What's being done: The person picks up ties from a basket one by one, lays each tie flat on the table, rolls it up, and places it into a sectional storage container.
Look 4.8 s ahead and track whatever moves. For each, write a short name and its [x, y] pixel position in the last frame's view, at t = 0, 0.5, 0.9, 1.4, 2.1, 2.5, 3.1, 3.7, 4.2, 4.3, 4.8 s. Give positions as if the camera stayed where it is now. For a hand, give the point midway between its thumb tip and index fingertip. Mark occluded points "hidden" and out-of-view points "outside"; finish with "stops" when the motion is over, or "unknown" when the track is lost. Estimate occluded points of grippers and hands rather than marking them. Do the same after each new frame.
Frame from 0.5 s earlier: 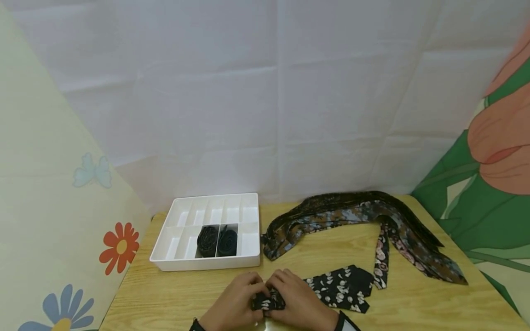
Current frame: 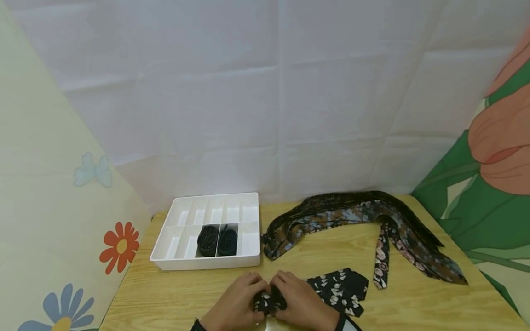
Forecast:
black tie with white flowers: [316, 288] [272, 298] [271, 296] [273, 297] [273, 297] [274, 298] [277, 300] [276, 300] [279, 302] stops
right hand: [278, 304] [278, 303] [280, 301] [287, 299] [282, 300] [283, 298] [290, 298] [285, 298] [287, 299] [288, 298] [295, 299]

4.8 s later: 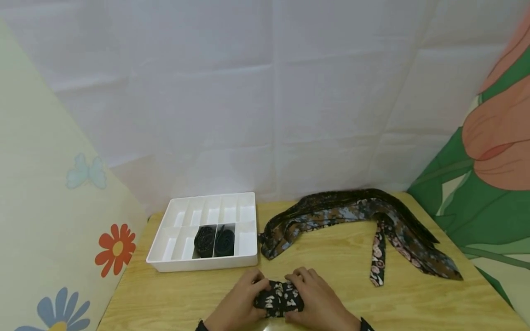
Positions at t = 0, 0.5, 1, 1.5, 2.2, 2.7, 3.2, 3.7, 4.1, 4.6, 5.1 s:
black tie with white flowers: [279, 299] [278, 301] [280, 302] [280, 304] [278, 302] [276, 290] [273, 284] [268, 276] [255, 257] [240, 229] [240, 230]
left hand: [281, 304] [286, 302] [289, 303] [293, 303] [294, 304] [281, 286] [284, 274] [279, 270] [266, 255] [249, 226] [252, 230]
right hand: [293, 299] [287, 302] [289, 301] [288, 302] [286, 302] [287, 291] [284, 282] [283, 270] [277, 254] [266, 241] [265, 243]

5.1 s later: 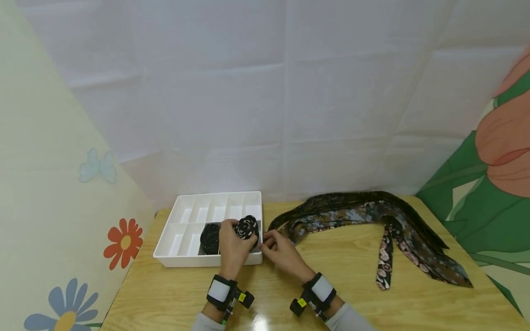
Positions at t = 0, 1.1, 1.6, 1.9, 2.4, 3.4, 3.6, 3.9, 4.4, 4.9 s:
dark brown finely patterned tie: [355, 198] [355, 198] [355, 198] [355, 198] [347, 203] [290, 241] [285, 245] [277, 250] [273, 253] [271, 272]
left hand: [258, 229] [260, 235] [260, 235] [263, 239] [275, 243] [221, 254] [209, 255] [197, 258] [191, 257] [182, 257]
right hand: [270, 242] [271, 242] [281, 239] [283, 238] [273, 241] [300, 243] [307, 239] [323, 230] [336, 228] [344, 260]

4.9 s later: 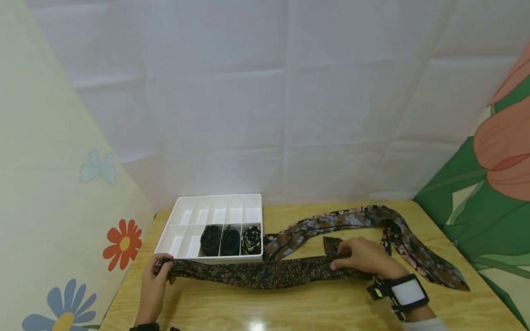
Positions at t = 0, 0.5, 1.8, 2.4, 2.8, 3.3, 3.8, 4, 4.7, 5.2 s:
dark brown finely patterned tie: [272, 274] [274, 281] [290, 285] [294, 282] [297, 282] [299, 282] [291, 282] [323, 280] stops
left hand: [182, 259] [178, 265] [182, 273] [180, 274] [183, 277] [193, 275] [199, 277] [205, 276] [211, 274] [217, 276]
right hand: [344, 262] [358, 280] [390, 283] [397, 280] [374, 269] [323, 292] [305, 288] [288, 289] [264, 294] [244, 290]

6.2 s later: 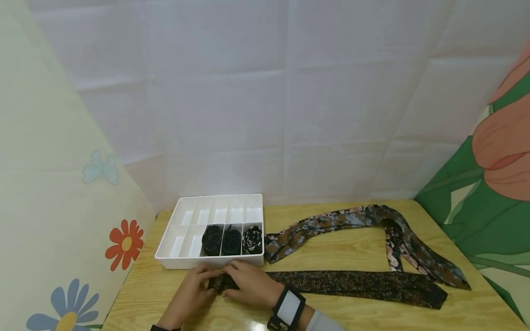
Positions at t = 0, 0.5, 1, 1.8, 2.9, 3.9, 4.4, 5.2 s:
left hand: [229, 285] [231, 288] [238, 289] [244, 290] [251, 295] [257, 295] stops
right hand: [231, 284] [233, 290] [238, 290] [245, 291] [253, 295] [259, 295] stops

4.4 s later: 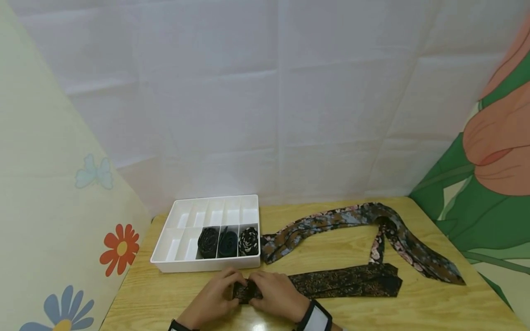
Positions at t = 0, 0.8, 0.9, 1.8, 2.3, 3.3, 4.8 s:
dark brown finely patterned tie: [315, 284] [313, 285] [312, 284] [310, 286] [309, 286] [308, 287] [260, 292]
left hand: [253, 294] [256, 293] [255, 294] [259, 295] [259, 295] [264, 296] [266, 296]
right hand: [257, 295] [258, 295] [256, 294] [259, 296] [260, 296] [265, 297] [269, 297]

